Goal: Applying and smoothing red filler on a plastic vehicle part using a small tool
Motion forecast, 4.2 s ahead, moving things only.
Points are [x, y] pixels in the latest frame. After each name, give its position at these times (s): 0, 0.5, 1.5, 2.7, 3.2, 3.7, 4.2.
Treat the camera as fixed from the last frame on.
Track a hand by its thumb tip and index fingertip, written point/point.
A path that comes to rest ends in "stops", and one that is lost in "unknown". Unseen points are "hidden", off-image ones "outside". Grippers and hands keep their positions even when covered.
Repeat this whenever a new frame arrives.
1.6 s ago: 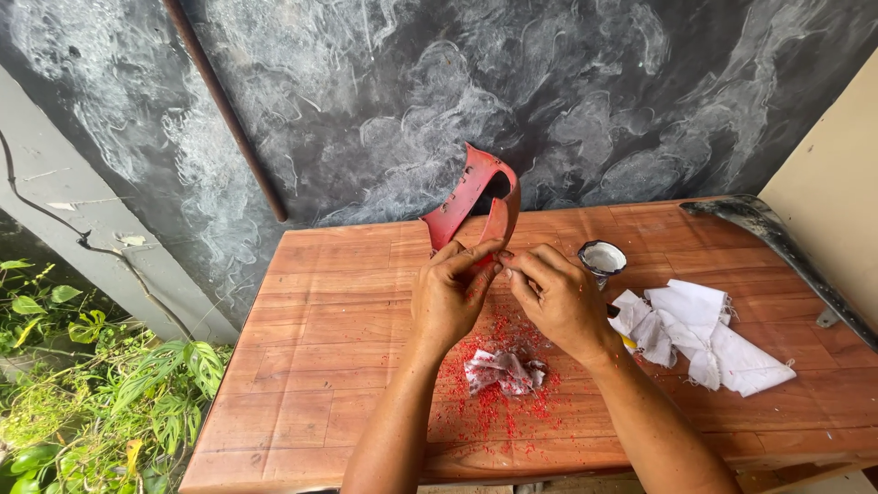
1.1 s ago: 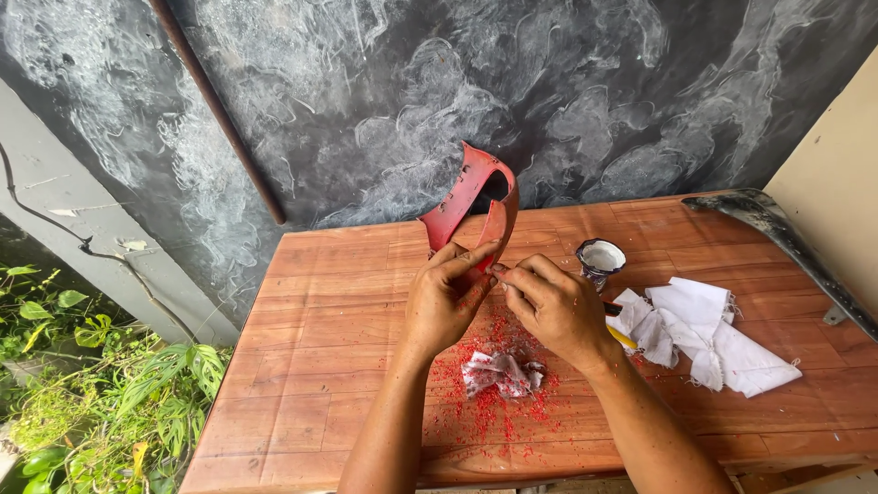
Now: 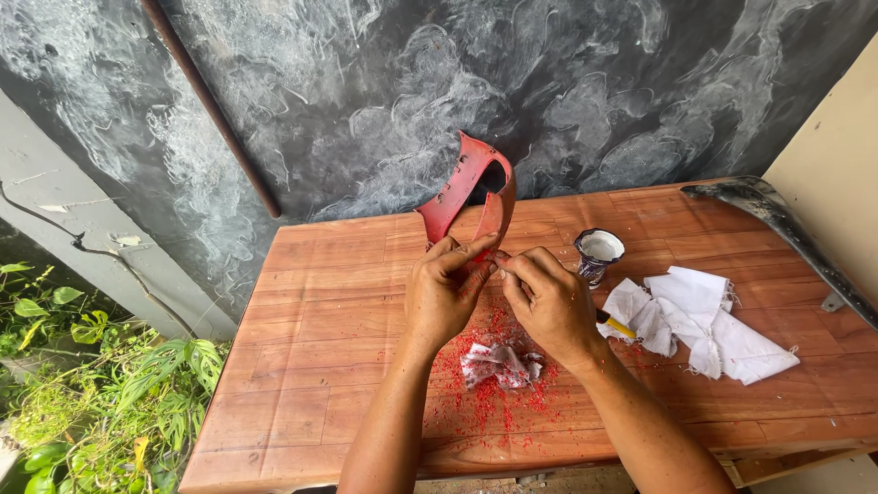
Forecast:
left hand: [494, 263]/[496, 237] [493, 268]/[495, 242] [495, 264]/[497, 241] [491, 278]/[495, 240] stops

